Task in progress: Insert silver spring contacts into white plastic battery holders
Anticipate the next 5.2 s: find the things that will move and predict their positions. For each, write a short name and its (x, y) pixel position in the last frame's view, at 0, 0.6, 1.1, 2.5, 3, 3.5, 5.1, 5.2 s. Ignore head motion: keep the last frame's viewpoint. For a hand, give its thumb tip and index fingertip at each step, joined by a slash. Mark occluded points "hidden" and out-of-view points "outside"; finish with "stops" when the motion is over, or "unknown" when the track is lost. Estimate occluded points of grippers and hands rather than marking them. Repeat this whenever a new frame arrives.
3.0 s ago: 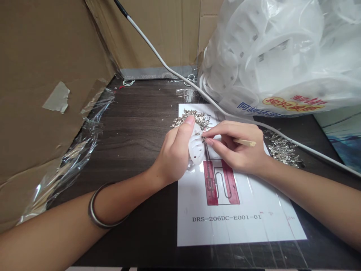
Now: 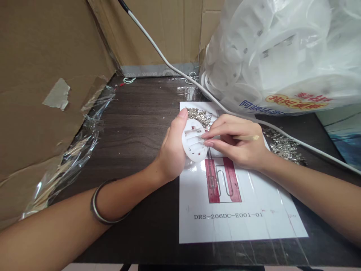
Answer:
wooden chopstick: (244, 138) (263, 125) (254, 126) (252, 128) (252, 131) (252, 129) (250, 131) (251, 132)
left hand: (187, 107)/(188, 134) (189, 110)/(191, 138) (190, 109)/(194, 141) (191, 110)/(193, 137) unknown
right hand: (204, 142)/(201, 141) (253, 103)/(219, 132) (209, 135)/(215, 137) (198, 144)/(210, 145) (200, 143)/(209, 146) (201, 141)/(210, 145) (201, 138)/(213, 150) (203, 137)/(215, 150)

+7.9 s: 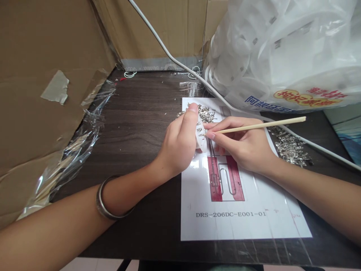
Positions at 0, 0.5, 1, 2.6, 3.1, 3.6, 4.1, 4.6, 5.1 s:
wooden chopstick: (256, 126) (253, 125) (252, 125) (254, 123) (255, 124) (255, 121) (258, 119) (254, 121) (255, 121)
left hand: (194, 102)/(194, 135) (187, 102)/(209, 131) (187, 103)/(208, 133) (190, 101)/(201, 140) (190, 102)/(208, 135) (188, 101)/(200, 137) (192, 100)/(196, 139) stops

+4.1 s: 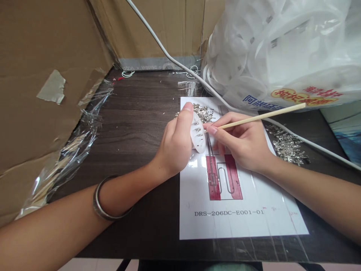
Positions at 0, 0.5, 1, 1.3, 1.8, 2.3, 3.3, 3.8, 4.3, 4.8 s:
wooden chopstick: (255, 118) (252, 120) (253, 121) (253, 121) (253, 121) (251, 118) (248, 118) (257, 120) (273, 122) (255, 145)
left hand: (189, 100)/(194, 139) (189, 100)/(196, 141) (190, 100)/(194, 139) (191, 101)/(192, 137) (191, 101)/(193, 137) (184, 103)/(203, 127) (182, 100)/(198, 129) (174, 99)/(195, 132) (182, 102)/(194, 135) (186, 103)/(191, 135)
right hand: (202, 132)/(209, 135) (201, 134)/(209, 136) (201, 138)/(207, 137) (201, 138)/(207, 138) (200, 137)/(207, 138) (199, 136)/(206, 139) (195, 135)/(207, 136) (204, 128)/(207, 131) (215, 120)/(209, 121) (202, 137)/(195, 135)

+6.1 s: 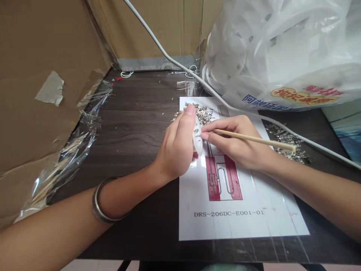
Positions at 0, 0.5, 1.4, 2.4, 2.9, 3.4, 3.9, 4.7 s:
round white plastic battery holder: (197, 136) (196, 135) (199, 138) (203, 132) (211, 118) (215, 118) (210, 120) (207, 124)
wooden chopstick: (252, 139) (250, 132) (253, 138) (268, 140) (273, 143) (272, 138) (265, 142) (263, 144)
right hand: (200, 138)/(196, 141) (198, 137)/(197, 139) (198, 133)/(196, 129) (212, 131)/(209, 140) (220, 124)/(214, 124) (219, 126)/(213, 122) (213, 122)/(210, 121) (211, 122)/(209, 124)

